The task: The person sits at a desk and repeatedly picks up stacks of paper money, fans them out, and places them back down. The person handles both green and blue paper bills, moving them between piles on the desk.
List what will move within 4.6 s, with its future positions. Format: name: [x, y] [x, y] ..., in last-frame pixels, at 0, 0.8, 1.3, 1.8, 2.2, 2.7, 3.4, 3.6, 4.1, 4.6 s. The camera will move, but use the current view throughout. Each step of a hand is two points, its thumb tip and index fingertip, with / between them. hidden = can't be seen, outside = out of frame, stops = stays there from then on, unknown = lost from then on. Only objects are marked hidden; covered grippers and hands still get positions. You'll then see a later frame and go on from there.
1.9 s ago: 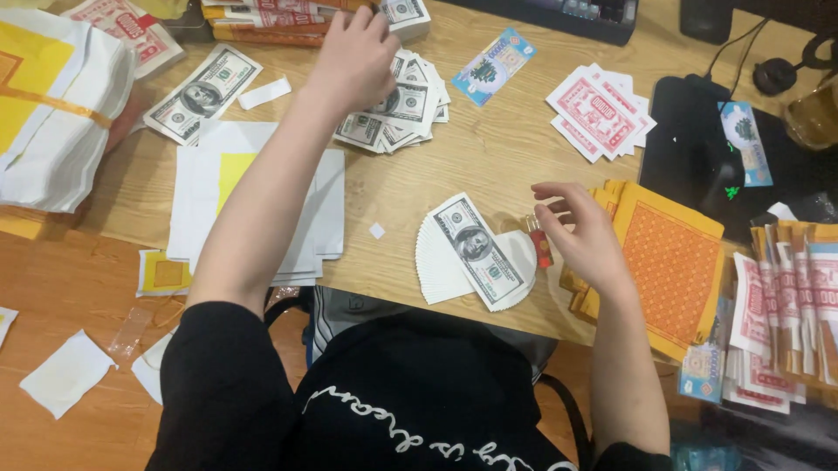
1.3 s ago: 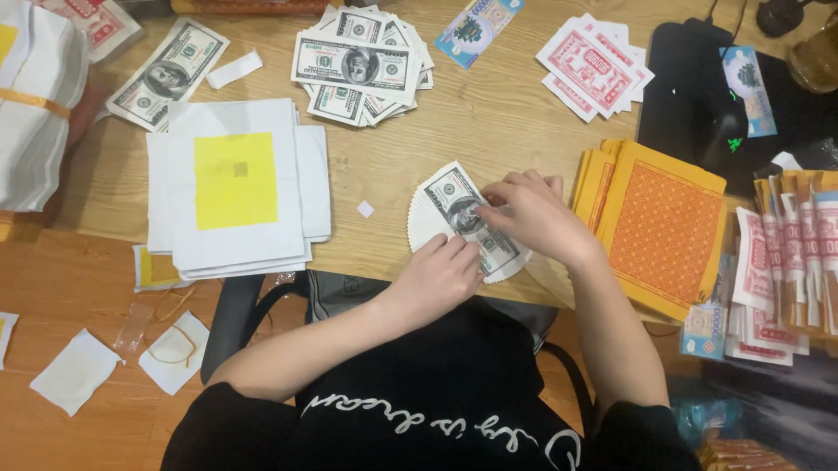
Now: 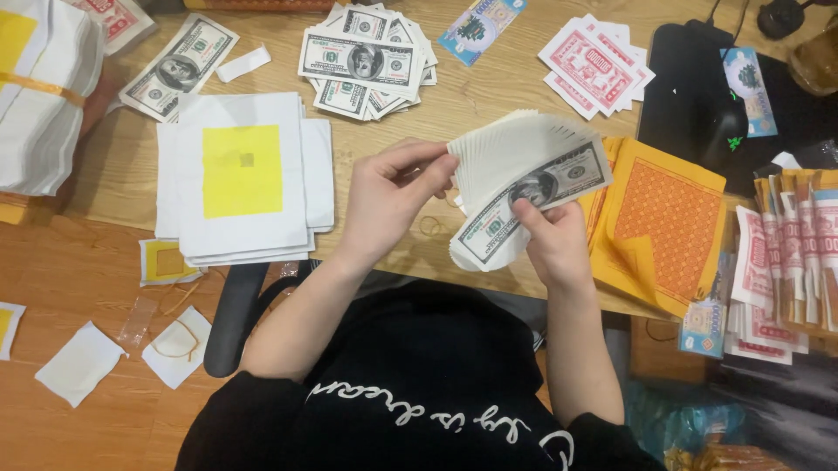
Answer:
stack of dollar bills: [529, 191] [526, 196] [522, 197] [522, 198] [520, 200] [519, 203] [510, 204] [523, 199] [522, 255] [365, 174]
small bunch of dollar bills: hidden hidden hidden hidden hidden hidden hidden hidden [511, 205] [458, 95]
left hand: [455, 164]/[457, 153] [451, 167]/[456, 151] [451, 168]/[452, 142] [454, 164]/[461, 152] [451, 167]/[450, 148] [442, 169]/[454, 167] [452, 185]/[436, 147] [463, 207]/[468, 185] [492, 253]/[499, 234] [335, 185]/[342, 164]
right hand: [511, 199]/[518, 171] [511, 204]/[514, 175] [509, 207]/[512, 173] [509, 209]/[513, 175] [504, 212]/[510, 176] [505, 216]/[515, 179] [496, 215]/[513, 174] [504, 213]/[526, 171] [524, 236]/[524, 129] [489, 80]/[492, 74]

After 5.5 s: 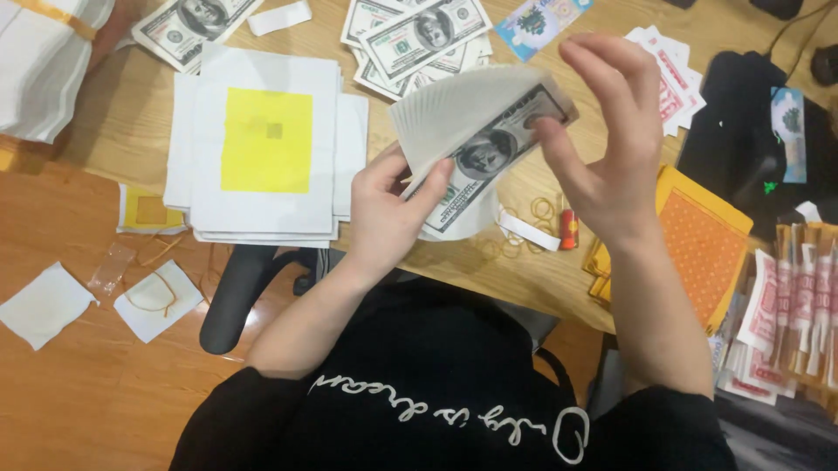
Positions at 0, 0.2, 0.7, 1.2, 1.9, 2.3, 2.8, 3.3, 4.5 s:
stack of dollar bills: [482, 152] [499, 167] [518, 185] [514, 187] [525, 221] [500, 279] [500, 279] [500, 279] [510, 218]
small bunch of dollar bills: hidden hidden hidden hidden hidden [573, 237] [547, 200] [526, 206] [424, 33]
left hand: [445, 163]/[444, 154] [460, 178]/[461, 170] [471, 188]/[470, 181] [471, 191]/[469, 192] [507, 214]/[490, 189] [561, 245]/[585, 224] [540, 210]/[559, 209] [534, 193]/[536, 200] [497, 242]/[496, 245]
right hand: [545, 106]/[561, 48] [552, 129]/[568, 84] [575, 143]/[587, 143] [569, 134]/[573, 105] [563, 210]/[579, 154] [596, 215]/[617, 162] [624, 184]/[632, 132] [570, 172]/[573, 166] [563, 176]/[552, 163]

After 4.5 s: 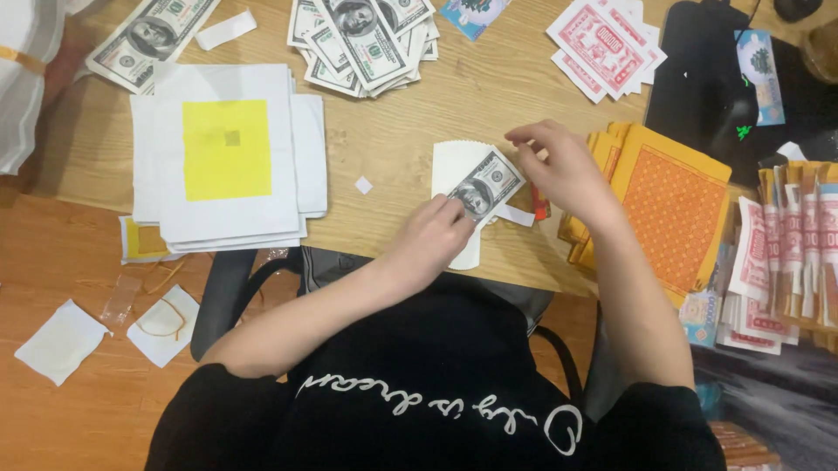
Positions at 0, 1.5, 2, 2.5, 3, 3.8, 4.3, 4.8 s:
stack of dollar bills: [474, 196] [467, 190] [458, 183] [453, 245] [453, 245] [453, 245] [460, 191] [462, 190]
small bunch of dollar bills: hidden hidden [487, 190] [514, 174] [485, 174] [361, 35] [352, 33] [352, 33]
left hand: [467, 223]/[467, 226] [465, 223]/[480, 193] [466, 222]/[475, 167] [519, 200]/[548, 181] [497, 187]/[529, 164] [355, 22]/outside [466, 236]/[462, 239] [466, 237]/[462, 239]
right hand: [522, 148]/[510, 136] [499, 158]/[478, 143] [505, 185]/[493, 135] [566, 142]/[566, 98] [554, 141]/[527, 91] [553, 140]/[552, 96] [500, 156]/[457, 133] [499, 157]/[459, 140]

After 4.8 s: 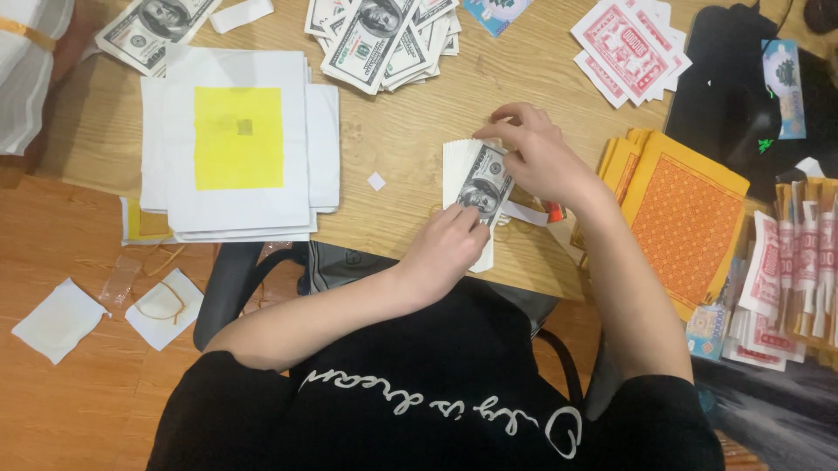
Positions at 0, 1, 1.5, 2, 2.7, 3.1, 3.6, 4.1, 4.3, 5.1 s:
stack of dollar bills: [479, 194] [478, 190] [474, 187] [471, 188] [466, 194] [470, 248] [470, 248] [470, 248] [470, 248] [485, 201]
small bunch of dollar bills: hidden hidden hidden hidden [493, 193] [496, 207] [488, 178] [487, 153] [471, 72] [380, 17]
left hand: [478, 240]/[474, 242] [477, 236]/[469, 167] [471, 237]/[489, 199] [470, 236]/[487, 200] [468, 232]/[486, 183] [505, 210]/[508, 157] [501, 205]/[533, 168] [464, 172]/[480, 148] [419, 77]/[427, 70] [483, 262]/[473, 259]
right hand: [517, 161]/[477, 142] [516, 165]/[492, 160] [492, 159]/[473, 136] [488, 160]/[467, 144] [488, 168]/[478, 146] [530, 189]/[516, 136] [572, 169]/[542, 137] [547, 130]/[550, 129] [551, 109]/[550, 101] [494, 165]/[493, 140]

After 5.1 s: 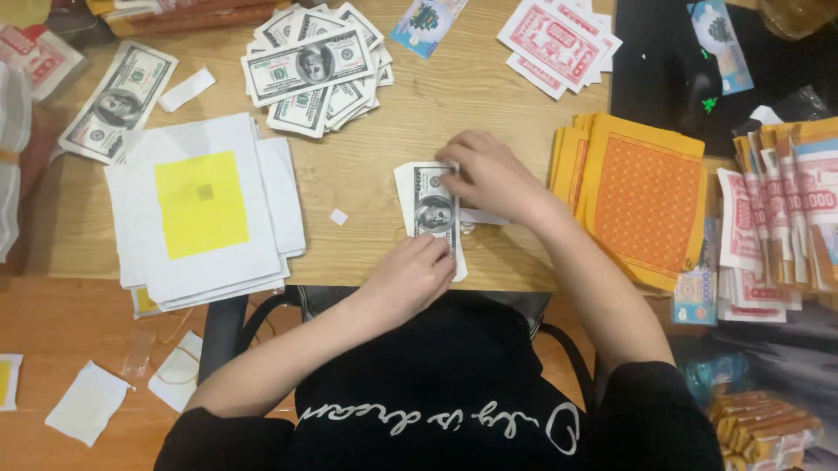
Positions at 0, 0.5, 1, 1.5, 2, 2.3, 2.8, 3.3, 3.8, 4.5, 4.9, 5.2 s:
stack of dollar bills: [432, 216] [439, 218] [464, 201] [502, 222] [494, 230] [489, 237] [475, 236] [474, 236] [471, 237] [466, 238] stops
left hand: [453, 272]/[444, 271] [450, 270]/[452, 261] [452, 200]/[441, 198] [464, 153]/[463, 134] [461, 154]/[467, 139] [460, 159]/[469, 149] [438, 154]/[423, 123] [449, 172]/[466, 165] [432, 161]/[421, 127] [429, 160]/[424, 137] [435, 168]/[445, 160] [434, 171]/[420, 142]
right hand: [442, 178]/[438, 155] [438, 187]/[434, 168] [470, 182]/[478, 133] [489, 196]/[494, 182] [484, 199]/[486, 180] [482, 205]/[480, 183] [479, 206]/[481, 181] [475, 211]/[475, 184] [477, 210]/[477, 186] [472, 210]/[473, 190] stops

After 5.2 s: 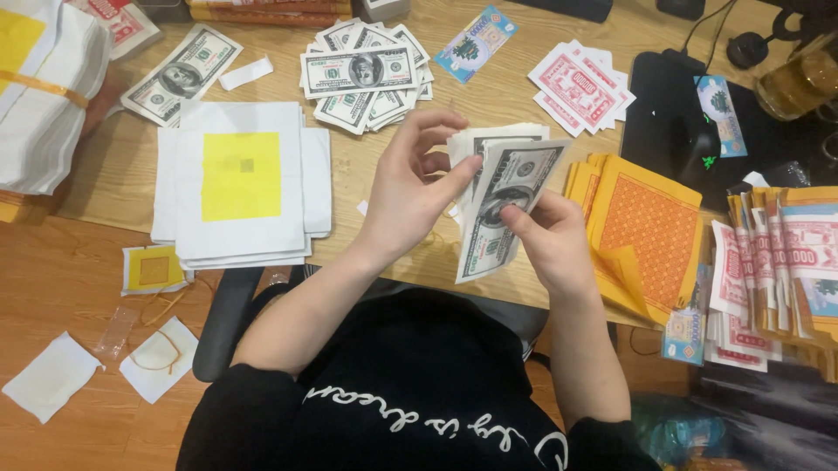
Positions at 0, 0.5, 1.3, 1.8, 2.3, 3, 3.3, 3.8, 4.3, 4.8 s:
stack of dollar bills: [507, 205] [504, 205] [529, 190] [567, 178] [461, 160] [202, 46] [188, 28] [193, 36] hidden hidden
small bunch of dollar bills: hidden hidden [479, 171] [357, 65] [364, 84] stops
stack of blue paper bills: [685, 330] [685, 330] [685, 330] [685, 330] [685, 330] [685, 330] [685, 330] [685, 330] [685, 330] [700, 317]
left hand: [476, 160]/[468, 134] [484, 173]/[483, 157] [469, 164]/[472, 149] [341, 48]/[337, 40] [434, 173]/[447, 176] [164, 59]/[165, 19] [209, 72]/[198, 70] [208, 72]/[200, 72] [406, 200]/[419, 185] [479, 286]/[491, 280]
right hand: [496, 207]/[498, 190] [493, 208]/[497, 194] [545, 184]/[539, 151] [577, 182]/[575, 167] [472, 166]/[496, 157] [513, 223]/[516, 194] [668, 251]/[661, 241] [777, 216]/[760, 212] outside/[829, 223] [671, 348]/[689, 317]

